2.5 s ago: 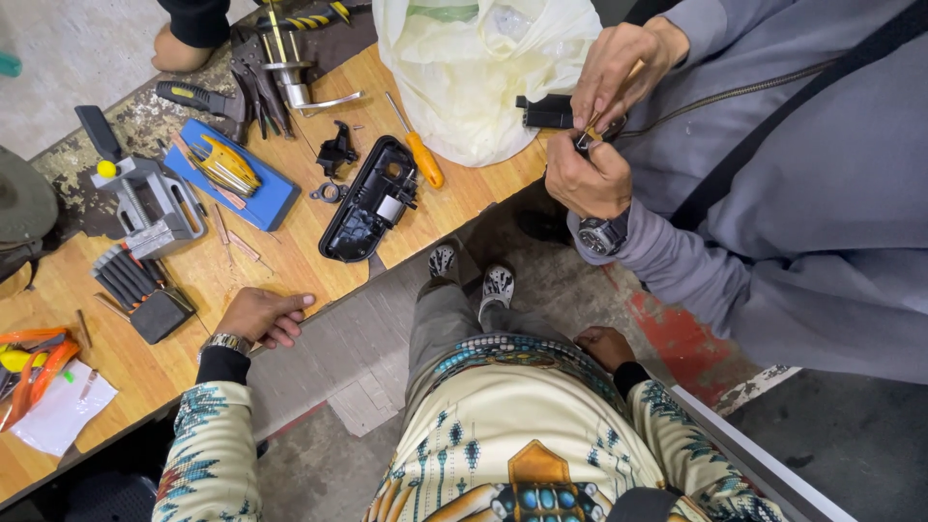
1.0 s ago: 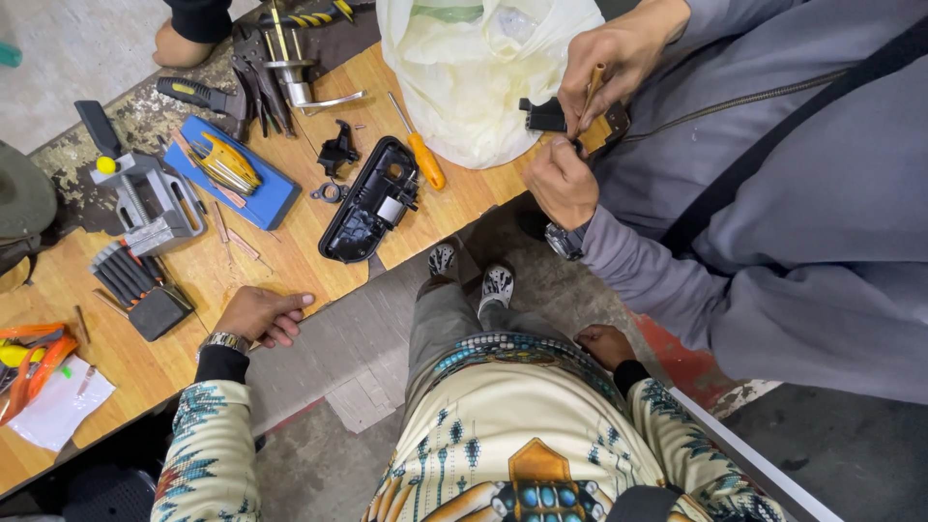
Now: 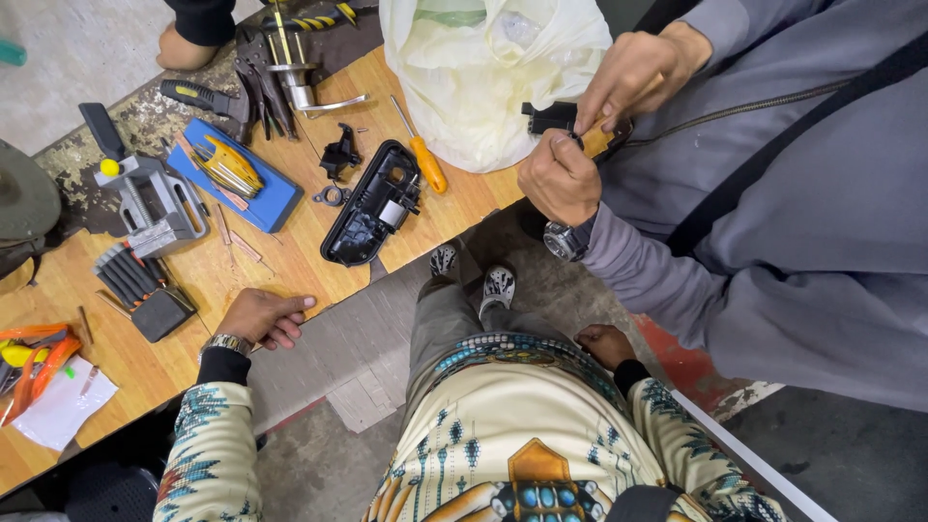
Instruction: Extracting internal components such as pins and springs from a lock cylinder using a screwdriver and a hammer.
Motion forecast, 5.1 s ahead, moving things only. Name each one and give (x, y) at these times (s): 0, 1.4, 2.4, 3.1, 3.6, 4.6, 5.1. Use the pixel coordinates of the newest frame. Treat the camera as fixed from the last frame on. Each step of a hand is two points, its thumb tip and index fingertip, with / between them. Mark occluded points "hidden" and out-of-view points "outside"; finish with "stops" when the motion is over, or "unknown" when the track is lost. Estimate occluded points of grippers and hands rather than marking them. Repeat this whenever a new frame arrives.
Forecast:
thin metal pick tool: (257, 347) (257, 345) (256, 347) (256, 347) (258, 345) (297, 325) (316, 315)
left hand: (315, 303)/(300, 321) (315, 303)/(300, 321) (316, 304)/(300, 322) (317, 304)/(301, 321) (316, 304)/(301, 320) (334, 310)/(309, 271) (333, 306)/(309, 273)
right hand: (580, 334)/(577, 338) (578, 334)/(575, 338) (577, 336)/(575, 339) (579, 337)/(576, 340) (578, 335)/(574, 338) (457, 231)/(487, 241) (457, 233)/(480, 235)

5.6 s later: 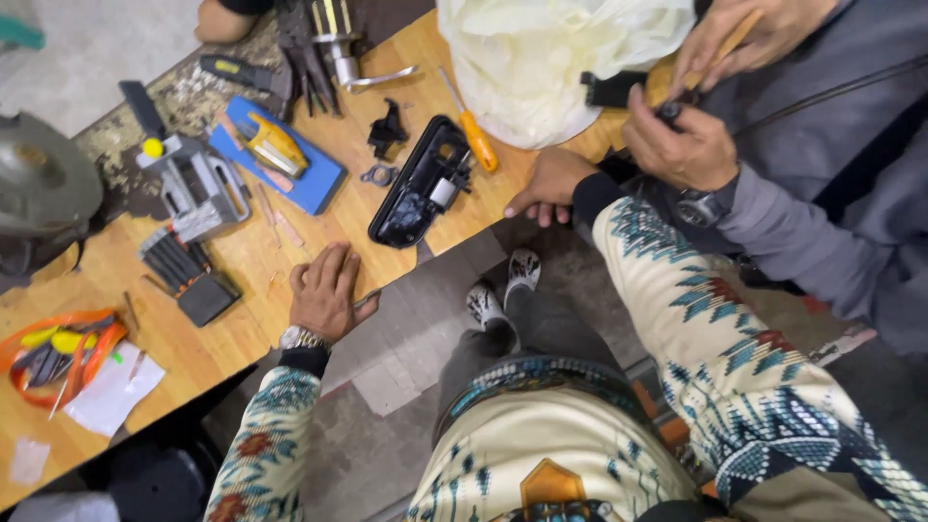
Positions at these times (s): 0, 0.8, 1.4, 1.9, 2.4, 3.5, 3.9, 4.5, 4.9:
right hand: (508, 217)/(531, 217) (499, 211)/(519, 215) (489, 195)/(515, 206) stops

